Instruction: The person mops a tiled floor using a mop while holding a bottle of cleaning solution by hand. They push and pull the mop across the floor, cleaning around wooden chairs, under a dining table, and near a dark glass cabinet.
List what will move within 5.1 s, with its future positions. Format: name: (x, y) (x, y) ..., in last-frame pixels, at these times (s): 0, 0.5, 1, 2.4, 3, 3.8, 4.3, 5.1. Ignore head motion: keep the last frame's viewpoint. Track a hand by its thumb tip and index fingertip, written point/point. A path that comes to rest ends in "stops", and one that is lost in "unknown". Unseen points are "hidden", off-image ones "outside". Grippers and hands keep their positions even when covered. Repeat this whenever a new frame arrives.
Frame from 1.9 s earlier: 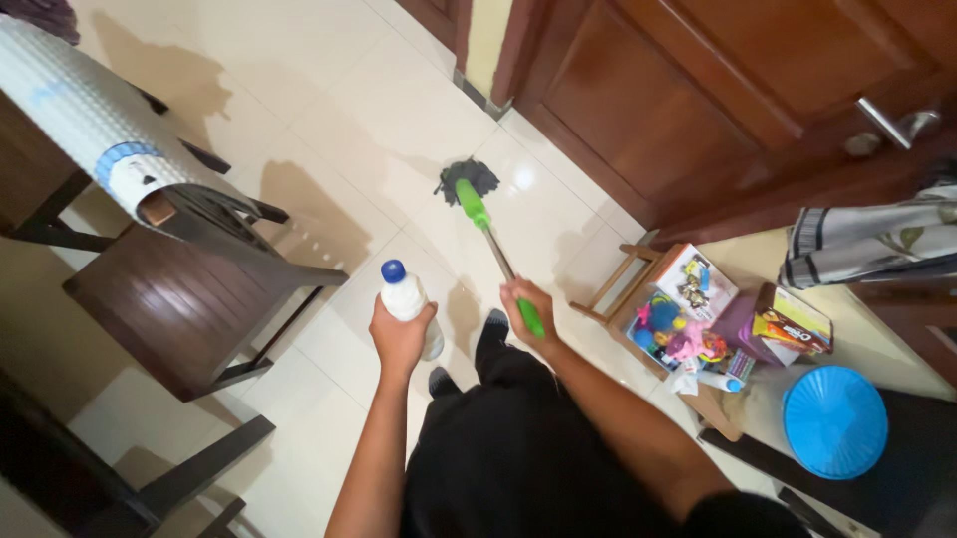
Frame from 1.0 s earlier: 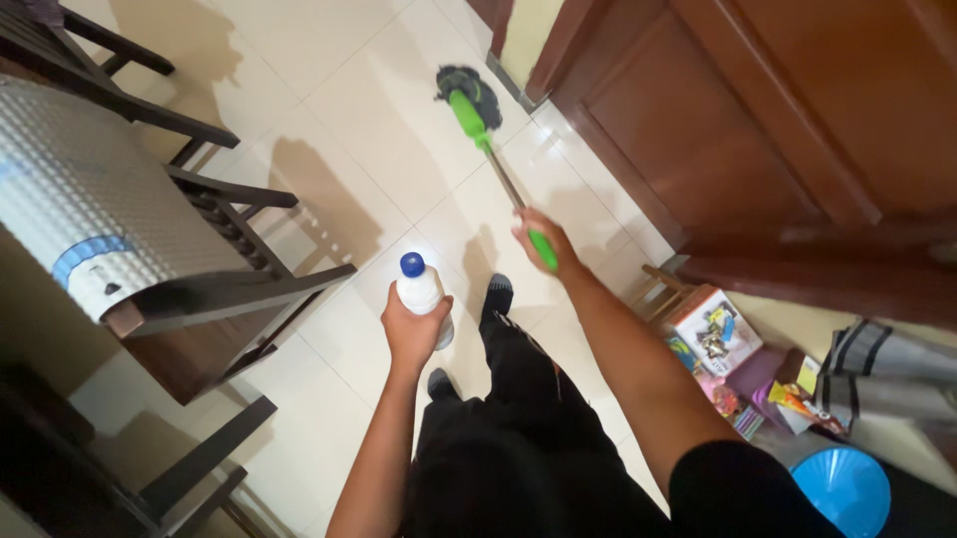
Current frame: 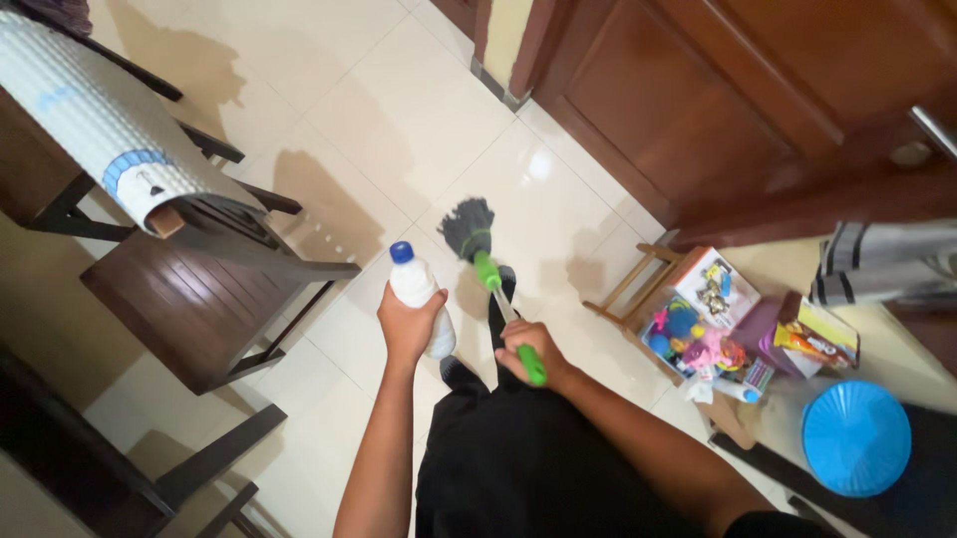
mop with green handle: (492, 281) (518, 326) (594, 321) (563, 164) (570, 190) (561, 278) (558, 249) (583, 154)
white bottle with blue cap: (419, 296) (476, 262) (545, 230) (496, 315) (479, 328) (430, 344) (464, 344) (512, 257)
left hand: (443, 290)/(416, 278) (500, 265)/(476, 254) (565, 242)/(541, 221) (523, 317)/(491, 299) (505, 329)/(476, 314) (457, 349)/(429, 327) (491, 350)/(465, 326) (540, 263)/(510, 242)
right hand: (498, 350)/(522, 356) (548, 372)/(562, 386) (656, 359)/(656, 375) (568, 275)/(576, 274) (540, 261)/(549, 270) (632, 220)/(624, 243) (572, 290)/(570, 298) (585, 241)/(589, 239)

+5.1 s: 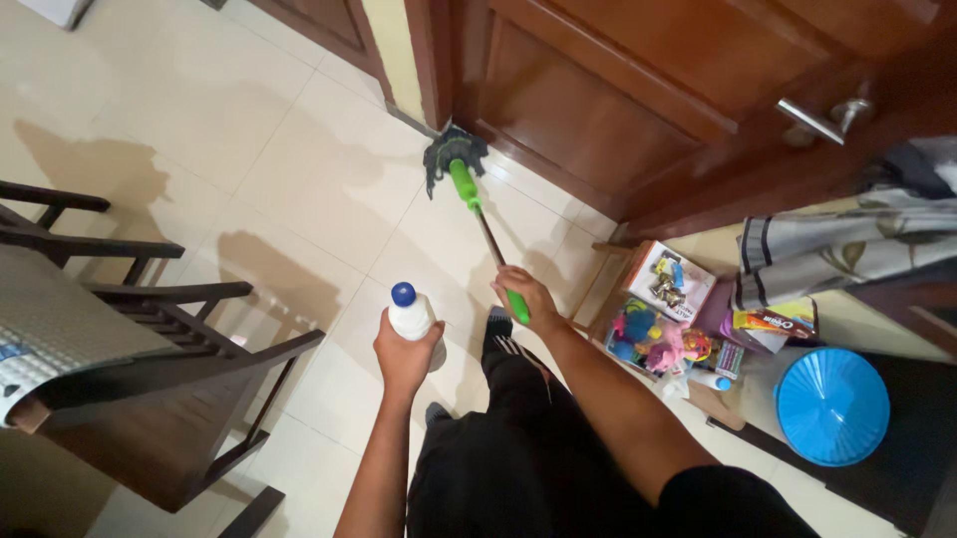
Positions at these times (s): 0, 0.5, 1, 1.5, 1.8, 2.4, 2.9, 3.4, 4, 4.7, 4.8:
mop with green handle: (474, 205) (545, 201) (559, 264) (462, 350) (470, 312) (507, 256) (495, 241) (437, 386) (343, 416) (406, 388) (416, 396)
white bottle with blue cap: (413, 321) (461, 306) (447, 331) (393, 373) (381, 375) (420, 371) (418, 377) (363, 422) (303, 449) (353, 459) (375, 452)
left hand: (440, 323)/(410, 306) (486, 309)/(459, 291) (473, 338)/(449, 318) (418, 377)/(395, 358) (408, 378)/(382, 360) (447, 370)/(417, 355) (446, 375)/(415, 359) (388, 421)/(361, 406) (328, 446)/(299, 432) (372, 448)/(347, 444) (390, 442)/(371, 439)
right hand: (495, 286)/(498, 284) (562, 269)/(565, 269) (567, 309)/(565, 314) (487, 371)/(488, 379) (514, 296)/(515, 316) (529, 308)/(530, 322) (521, 305)/(524, 314) (441, 444)/(461, 459) (377, 414)/(397, 430) (450, 424)/(476, 426) (457, 425)/(484, 425)

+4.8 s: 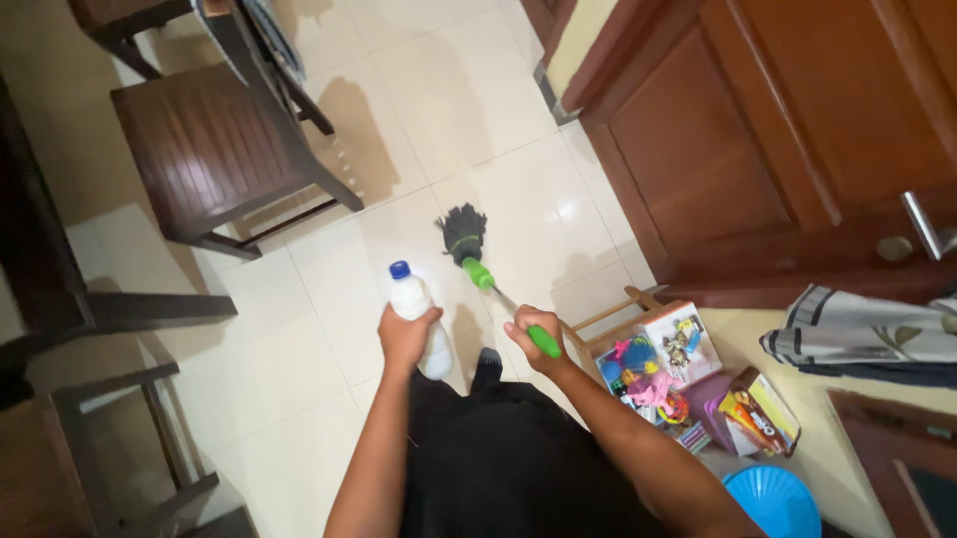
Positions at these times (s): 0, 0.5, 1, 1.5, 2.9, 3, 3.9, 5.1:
mop with green handle: (487, 284) (464, 276) (418, 244) (408, 224) (449, 314) (458, 343) (487, 259) (491, 299)
white bottle with blue cap: (417, 312) (404, 284) (347, 260) (359, 239) (365, 381) (366, 382) (420, 319) (403, 375)
left hand: (438, 310)/(417, 301) (420, 278)/(405, 277) (364, 252)/(350, 251) (375, 238)/(359, 231) (386, 375)/(360, 368) (389, 377)/(363, 368) (444, 315)/(415, 307) (427, 373)/(399, 361)
right hand: (508, 328)/(530, 340) (485, 320)/(508, 330) (426, 258)/(443, 274) (430, 233)/(444, 253) (480, 363)/(498, 374) (493, 389)/(511, 402) (520, 196)/(529, 214) (554, 340)/(552, 352)

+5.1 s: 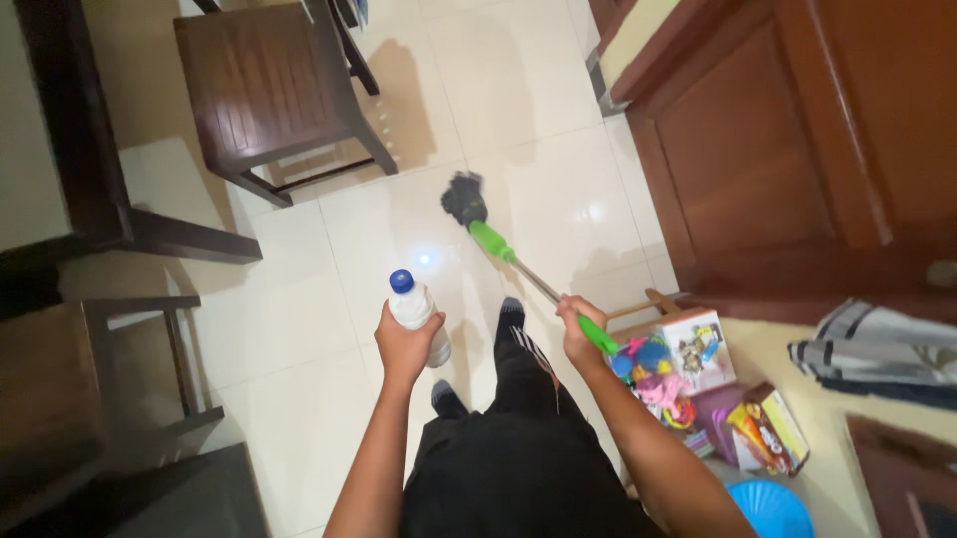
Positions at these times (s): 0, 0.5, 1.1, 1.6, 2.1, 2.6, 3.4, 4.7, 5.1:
mop with green handle: (508, 256) (476, 335) (422, 238) (521, 278) (512, 249) (465, 236) (398, 370) (406, 251) (346, 201)
white bottle with blue cap: (416, 314) (377, 384) (370, 368) (465, 329) (488, 320) (431, 351) (342, 433) (371, 314) (367, 323)
left hand: (440, 315)/(413, 301) (401, 386)/(377, 368) (393, 363)/(365, 352) (489, 321)/(457, 315) (513, 308)/(479, 306) (454, 341)/(424, 338) (361, 422)/(334, 418) (390, 298)/(364, 304) (385, 307)/(359, 312)
right hand: (565, 302)/(561, 315) (560, 311)/(551, 324) (480, 267)/(474, 274) (572, 370)/(593, 376) (587, 366)/(592, 357) (481, 326)/(505, 313) (411, 354)/(422, 365) (480, 335)/(494, 326) (419, 273)/(421, 266)

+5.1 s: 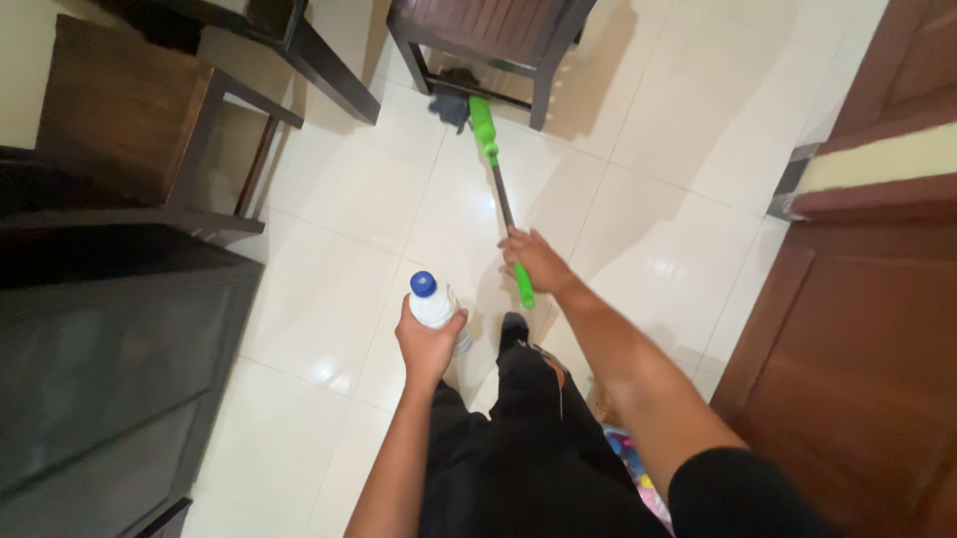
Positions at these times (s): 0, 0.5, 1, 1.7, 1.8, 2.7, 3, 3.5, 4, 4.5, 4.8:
mop with green handle: (492, 157) (449, 264) (389, 472) (453, 306) (465, 265) (409, 264) (331, 373) (297, 357) (374, 285) (407, 158) (379, 179)
white bottle with blue cap: (437, 309) (387, 381) (294, 471) (337, 426) (340, 411) (308, 335) (263, 344) (236, 371) (282, 350) (295, 313) (280, 312)
left hand: (463, 310)/(436, 292) (413, 385)/(388, 362) (319, 479)/(301, 449) (359, 435)/(340, 407) (364, 419)/(342, 390) (334, 342)/(311, 317) (288, 354)/(270, 324) (260, 384)/(243, 354) (302, 362)/(287, 330) (320, 317)/(299, 297) (305, 316)/(285, 296)
right hand: (502, 271)/(508, 265) (434, 372)/(450, 366) outside (432, 427)/(436, 425) (447, 385)/(452, 384) (401, 316)/(408, 332) (381, 354)/(378, 393) (307, 406)/(310, 423) (370, 401)/(370, 402) (390, 278)/(399, 270) (345, 292)/(360, 293)

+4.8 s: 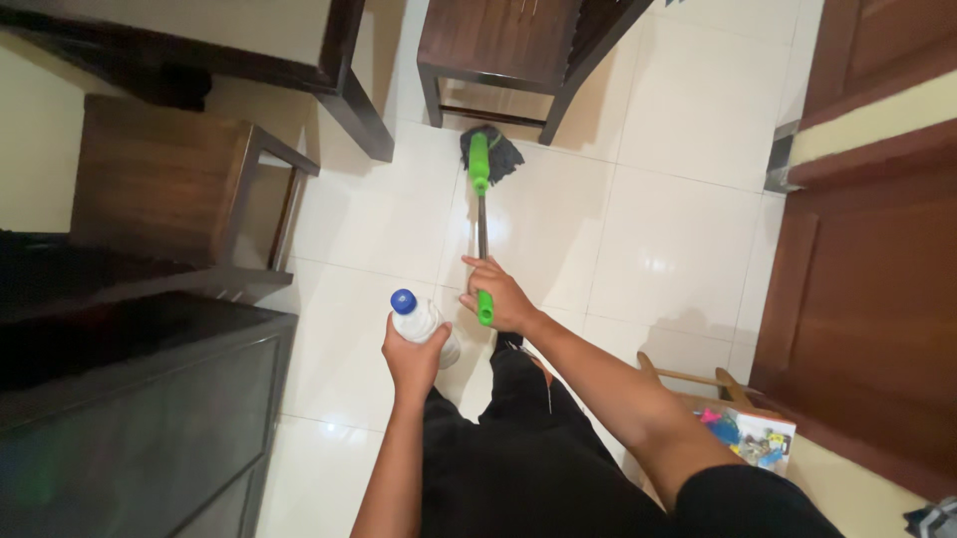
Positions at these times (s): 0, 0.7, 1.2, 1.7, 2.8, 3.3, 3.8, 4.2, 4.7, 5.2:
mop with green handle: (481, 188) (411, 376) (402, 369) (443, 338) (417, 203) (382, 331) (379, 285) (374, 217) (368, 134) (297, 2)
white bottle with blue cap: (420, 324) (341, 399) (328, 418) (350, 400) (329, 322) (309, 348) (322, 280) (325, 190) (351, 113) (304, 38)
left hand: (446, 323)/(420, 309) (365, 403)/(343, 381) (351, 424)/(331, 399) (374, 408)/(353, 382) (353, 319)/(330, 303) (332, 350)/(311, 328) (342, 282)/(325, 263) (346, 185)/(333, 175) (368, 102)/(357, 107) (322, 36)/(308, 21)
right hand: (463, 300)/(478, 298) (393, 422)/(414, 437) (433, 410)/(436, 424) (446, 430)/(442, 426) (386, 310)/(412, 307) (401, 378)/(416, 392) (395, 287)/(413, 311) (397, 191)/(407, 221) (416, 98)/(429, 138) outside/(365, 23)

